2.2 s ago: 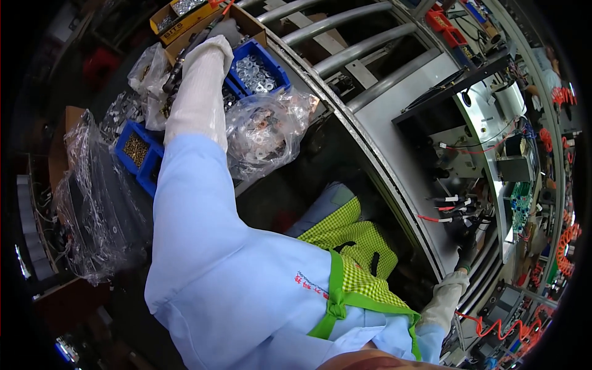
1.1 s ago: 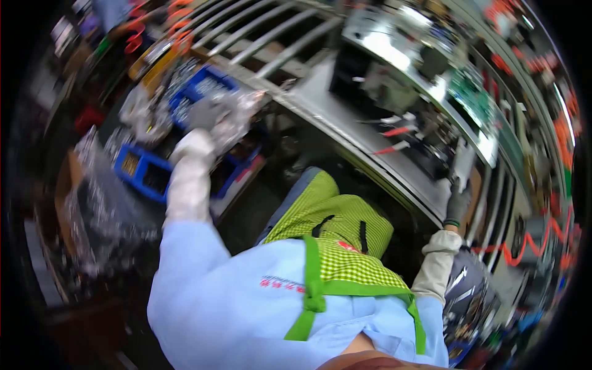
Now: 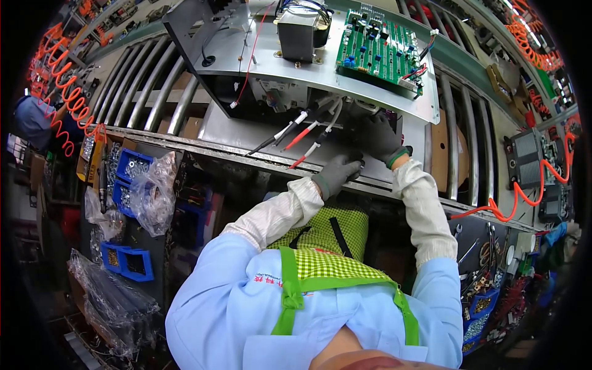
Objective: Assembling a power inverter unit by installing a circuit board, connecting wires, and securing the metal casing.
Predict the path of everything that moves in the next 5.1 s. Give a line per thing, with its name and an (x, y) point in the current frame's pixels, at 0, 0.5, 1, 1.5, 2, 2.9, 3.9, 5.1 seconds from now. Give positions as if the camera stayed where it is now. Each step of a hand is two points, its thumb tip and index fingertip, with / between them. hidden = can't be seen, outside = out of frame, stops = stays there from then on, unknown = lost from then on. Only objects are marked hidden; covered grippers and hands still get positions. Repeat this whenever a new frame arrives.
left hand: (357, 164)/(360, 163) (368, 153)/(369, 156) (366, 151)/(368, 155) (372, 158)/(372, 155) (384, 152)/(384, 151) (385, 173)/(383, 168) (378, 141)/(374, 138) (386, 141)/(381, 139)
right hand: (361, 136)/(354, 126) (360, 138)/(355, 133) (360, 138)/(354, 130) (379, 135)/(375, 123) (386, 156)/(387, 146) (406, 165)/(414, 148) (383, 127)/(385, 119) (397, 127)/(395, 121)

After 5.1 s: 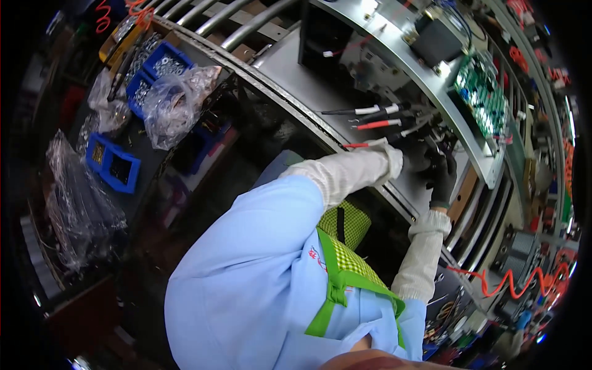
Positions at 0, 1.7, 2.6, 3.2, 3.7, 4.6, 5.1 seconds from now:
silver-grey pneumatic screwdriver: hidden (417, 255) (351, 189) (348, 179) (348, 178) (350, 186) (354, 184)
left hand: (427, 165)/(422, 160) (101, 111)/(100, 110) (350, 122)/(359, 113) (368, 114)/(373, 115) (372, 121)/(383, 112) (399, 125)/(413, 128) (403, 139)/(415, 138)
right hand: (442, 158)/(441, 151) (417, 278)/(425, 271) (342, 215)/(339, 210) (342, 195)/(333, 191) (353, 186)/(332, 180) (352, 188)/(335, 182) (366, 188)/(339, 183)

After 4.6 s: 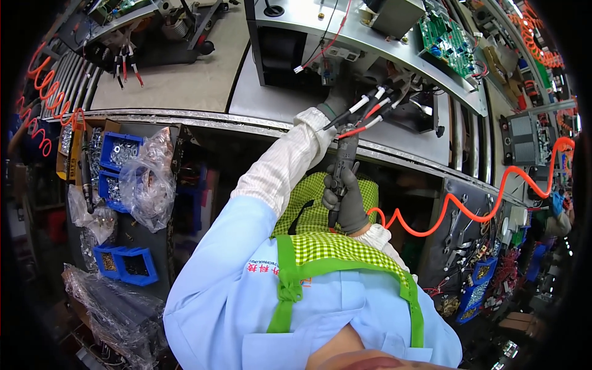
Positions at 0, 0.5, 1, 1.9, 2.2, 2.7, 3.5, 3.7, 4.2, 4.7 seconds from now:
silver-grey pneumatic screwdriver: (344, 166) (348, 164) (359, 158) (379, 196) (386, 203) (408, 216) (415, 214) (419, 216) (433, 213) (434, 212)
left hand: (360, 88)/(373, 84) (370, 98)/(380, 92) (136, 182)/(125, 172) (100, 251)/(96, 256) (111, 175)/(114, 161) (430, 135)/(430, 135) (432, 141)/(430, 145) (441, 147)/(439, 149) (438, 86)/(432, 83) (447, 128)/(441, 129)
right hand: (347, 168)/(329, 170) (360, 163)/(333, 170) (372, 149)/(350, 158) (376, 211)/(371, 209) (381, 222)/(378, 222) (399, 247)/(396, 236) (408, 241)/(408, 233) (418, 242)/(405, 236) (429, 236)/(418, 229) (429, 235)/(418, 227)

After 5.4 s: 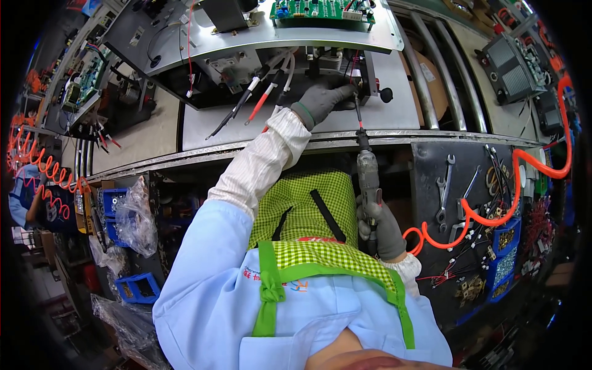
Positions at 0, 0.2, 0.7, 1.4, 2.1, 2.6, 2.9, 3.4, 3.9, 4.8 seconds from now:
silver-grey pneumatic screwdriver: (369, 178) (363, 170) (342, 153) (343, 152) (336, 140) (411, 126) (391, 70) (384, 73) (384, 67) (388, 70)
black pneumatic wrench: (96, 220) (96, 220) (96, 220) (96, 220) (96, 220) (96, 220) (97, 217) (98, 213) (86, 222) (317, 169)
left hand: (352, 88)/(355, 86) (347, 89)/(348, 85) (325, 73)/(323, 69) (324, 73)/(322, 68) (334, 66)/(332, 59) (336, 149)/(333, 117) (208, 177)/(203, 159) (108, 230)/(95, 232) (96, 234)/(89, 238) (320, 163)/(334, 149)
right hand: (371, 204)/(360, 200) (366, 193)/(354, 192) (339, 171)/(334, 177) (355, 166)/(334, 172) (340, 157)/(320, 166) (404, 152)/(414, 143) (403, 96)/(414, 80) (357, 77)/(357, 60) (354, 70)/(347, 62) (311, 182)/(297, 157)

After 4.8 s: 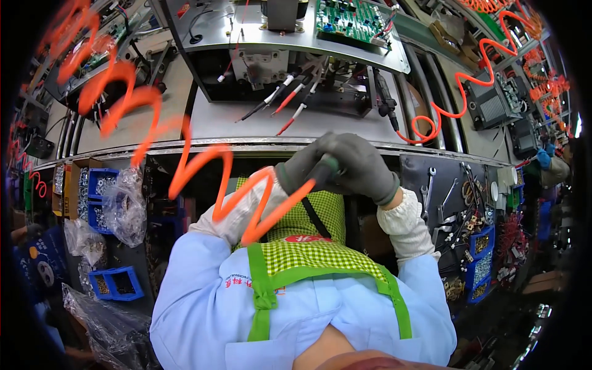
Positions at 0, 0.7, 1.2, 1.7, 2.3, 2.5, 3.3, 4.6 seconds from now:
black pneumatic wrench: (331, 162) (339, 134) (336, 132) (338, 129) (338, 116) (336, 114) (334, 128) (337, 125)
left hand: (331, 158)/(340, 150) (342, 114)/(347, 120) (346, 115)/(345, 125) (345, 110)/(347, 120) (335, 140)/(331, 136) (333, 119)/(339, 125) (346, 113)/(346, 122) (349, 111)/(349, 119)
right hand: (328, 171)/(324, 144) (361, 112)/(374, 91) (363, 113)/(378, 89) (347, 141)/(353, 135) (343, 139)/(338, 144) (343, 138)/(338, 144) (362, 112)/(377, 92) (363, 111)/(372, 94)

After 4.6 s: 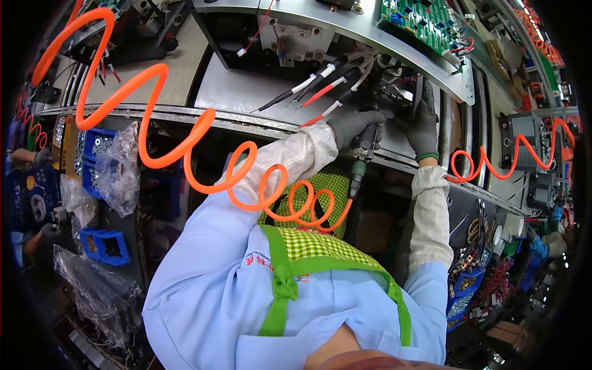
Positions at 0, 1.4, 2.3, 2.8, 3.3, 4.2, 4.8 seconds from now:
power inverter chassis with green circuit board: (342, 35) (342, 35) (336, 23) (334, 33) (338, 23) (313, 23) (316, 29)
black pneumatic wrench: (368, 137) (131, 92) (49, 151) stops
left hand: (384, 118)/(381, 126) (130, 89)/(132, 89) (321, 131)/(321, 133) (267, 134)/(267, 135) (282, 41)/(279, 38) (252, 87)/(248, 81) (252, 91)/(249, 86)
right hand: (397, 118)/(413, 103) (407, 97)/(408, 81) (387, 123)/(387, 119) (405, 118)/(407, 105) (383, 115)/(384, 108) (320, 130)/(334, 120) (326, 139)/(339, 123)

